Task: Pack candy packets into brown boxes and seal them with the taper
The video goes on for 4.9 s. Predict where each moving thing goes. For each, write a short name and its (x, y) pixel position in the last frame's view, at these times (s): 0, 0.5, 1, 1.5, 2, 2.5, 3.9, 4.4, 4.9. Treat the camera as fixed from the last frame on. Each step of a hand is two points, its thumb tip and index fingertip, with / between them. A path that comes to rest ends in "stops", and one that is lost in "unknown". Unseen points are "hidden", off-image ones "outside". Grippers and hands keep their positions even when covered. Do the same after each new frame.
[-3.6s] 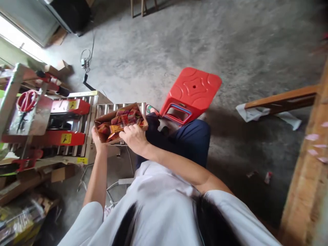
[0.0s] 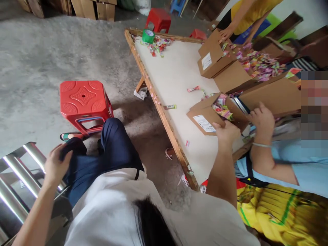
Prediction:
brown cardboard box of candy packets: (215, 116) (172, 125) outside outside outside outside outside outside hidden
left hand: (118, 129)/(117, 121) (131, 117)/(136, 117) unknown
right hand: (214, 124)/(220, 124) (177, 141)/(177, 144) (9, 207)/(13, 214) outside/(2, 188) outside outside (7, 180)/outside (84, 151)/(80, 144) (110, 143)/(103, 138)

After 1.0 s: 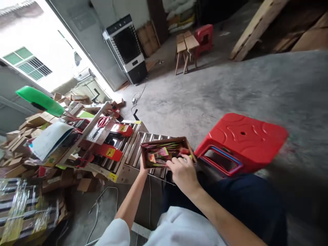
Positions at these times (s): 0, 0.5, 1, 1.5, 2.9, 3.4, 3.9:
brown cardboard box of candy packets: (167, 153) (158, 154) (159, 152) (158, 151) (158, 151) (126, 140) hidden
right hand: (172, 164)/(169, 167) (172, 150)/(173, 150) (164, 155)/(162, 156) (164, 152)/(162, 153) (178, 149)/(173, 144) (212, 173)/(211, 164) (262, 208)/(255, 192)

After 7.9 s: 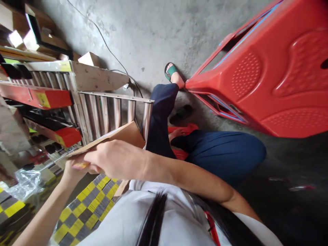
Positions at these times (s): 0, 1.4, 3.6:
brown cardboard box of candy packets: (105, 147) (100, 164) hidden
left hand: (96, 159)/(91, 160) (105, 164)/(69, 154) (218, 190)/(232, 173)
right hand: (93, 163)/(93, 165) (99, 162)/(83, 150) outside

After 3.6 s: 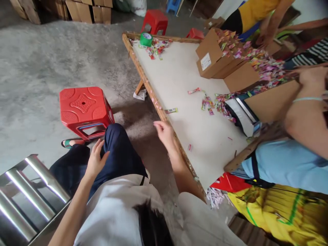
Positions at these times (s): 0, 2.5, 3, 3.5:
left hand: (108, 152)/(103, 142) (89, 185)/(89, 178) (88, 180)/(90, 180) (82, 175)/(79, 174)

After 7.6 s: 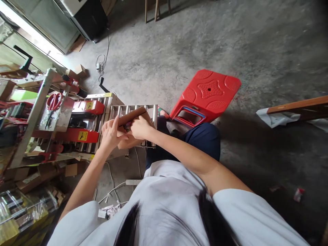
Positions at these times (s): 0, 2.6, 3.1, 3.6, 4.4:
brown cardboard box of candy packets: hidden hidden (281, 154) (127, 128) (132, 125)

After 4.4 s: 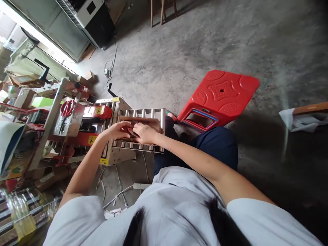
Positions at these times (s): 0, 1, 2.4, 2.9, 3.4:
brown cardboard box of candy packets: (139, 131) (144, 132) (147, 129) (104, 124) (93, 124)
left hand: (131, 136)/(133, 128) (132, 134)/(136, 125) (164, 138)/(155, 121) (118, 124)/(110, 115) (155, 139)/(147, 130)
right hand: (134, 139)/(133, 134) (140, 139)/(138, 137) (161, 140)/(154, 128) (190, 136)/(189, 131) (198, 140)/(196, 138)

